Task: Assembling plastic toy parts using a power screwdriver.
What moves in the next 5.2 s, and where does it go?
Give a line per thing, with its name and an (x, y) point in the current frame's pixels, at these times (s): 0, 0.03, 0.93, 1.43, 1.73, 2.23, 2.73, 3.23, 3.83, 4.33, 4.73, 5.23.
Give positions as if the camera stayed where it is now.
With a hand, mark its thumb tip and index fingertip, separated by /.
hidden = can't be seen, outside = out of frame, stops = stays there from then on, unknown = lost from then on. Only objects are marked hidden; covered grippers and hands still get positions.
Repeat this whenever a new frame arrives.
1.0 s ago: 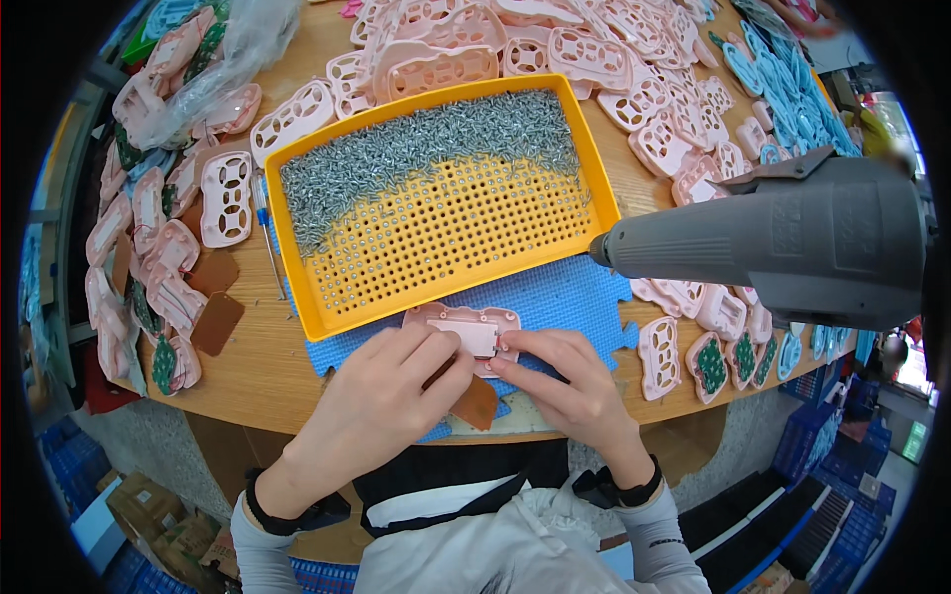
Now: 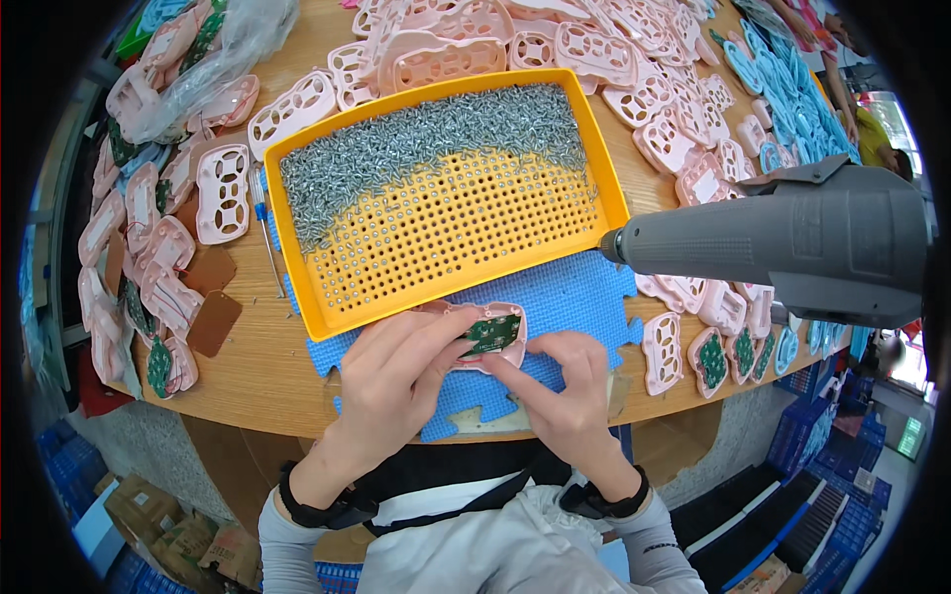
gray power screwdriver: (780, 242) (780, 242) (780, 242) (780, 242) (780, 242) (780, 242) (780, 242) (780, 242) (780, 242) (790, 239) (699, 335) (506, 292)
left hand: (462, 348)/(468, 314) (462, 348)/(468, 315) (476, 373)/(490, 330) (473, 379)/(489, 336) (466, 379)/(487, 337) (468, 382)/(485, 339) (473, 380)/(482, 339) (470, 376)/(479, 340) (471, 378)/(482, 340) (465, 382)/(483, 338) (471, 381)/(486, 339) (474, 402)/(488, 345)
right hand: (522, 383)/(498, 360) (521, 383)/(496, 360) (516, 382)/(502, 361) (523, 370)/(528, 351) (523, 375)/(521, 350) (523, 373)/(517, 352) (531, 371)/(517, 346) (521, 367)/(508, 346) (528, 365)/(512, 341) (850, 353)/(742, 149) unknown

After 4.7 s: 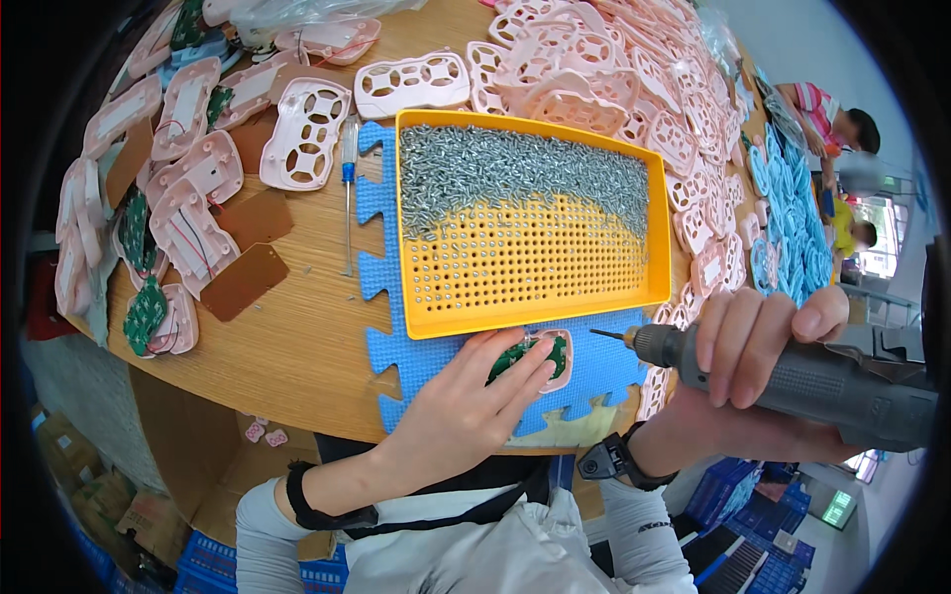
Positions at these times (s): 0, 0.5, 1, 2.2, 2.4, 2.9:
gray power screwdriver: (788, 379) (707, 343) (693, 323) (712, 446) (710, 442) (717, 436)
left hand: (513, 397)/(540, 363) (513, 417)/(539, 368) (519, 420)/(545, 366) (514, 402)/(540, 368) stops
right hand: (878, 440)/(807, 317) (853, 479)/(788, 346) (847, 498)/(798, 374) (746, 514)/(705, 421) (741, 516)/(698, 424) (708, 452)/(706, 430)

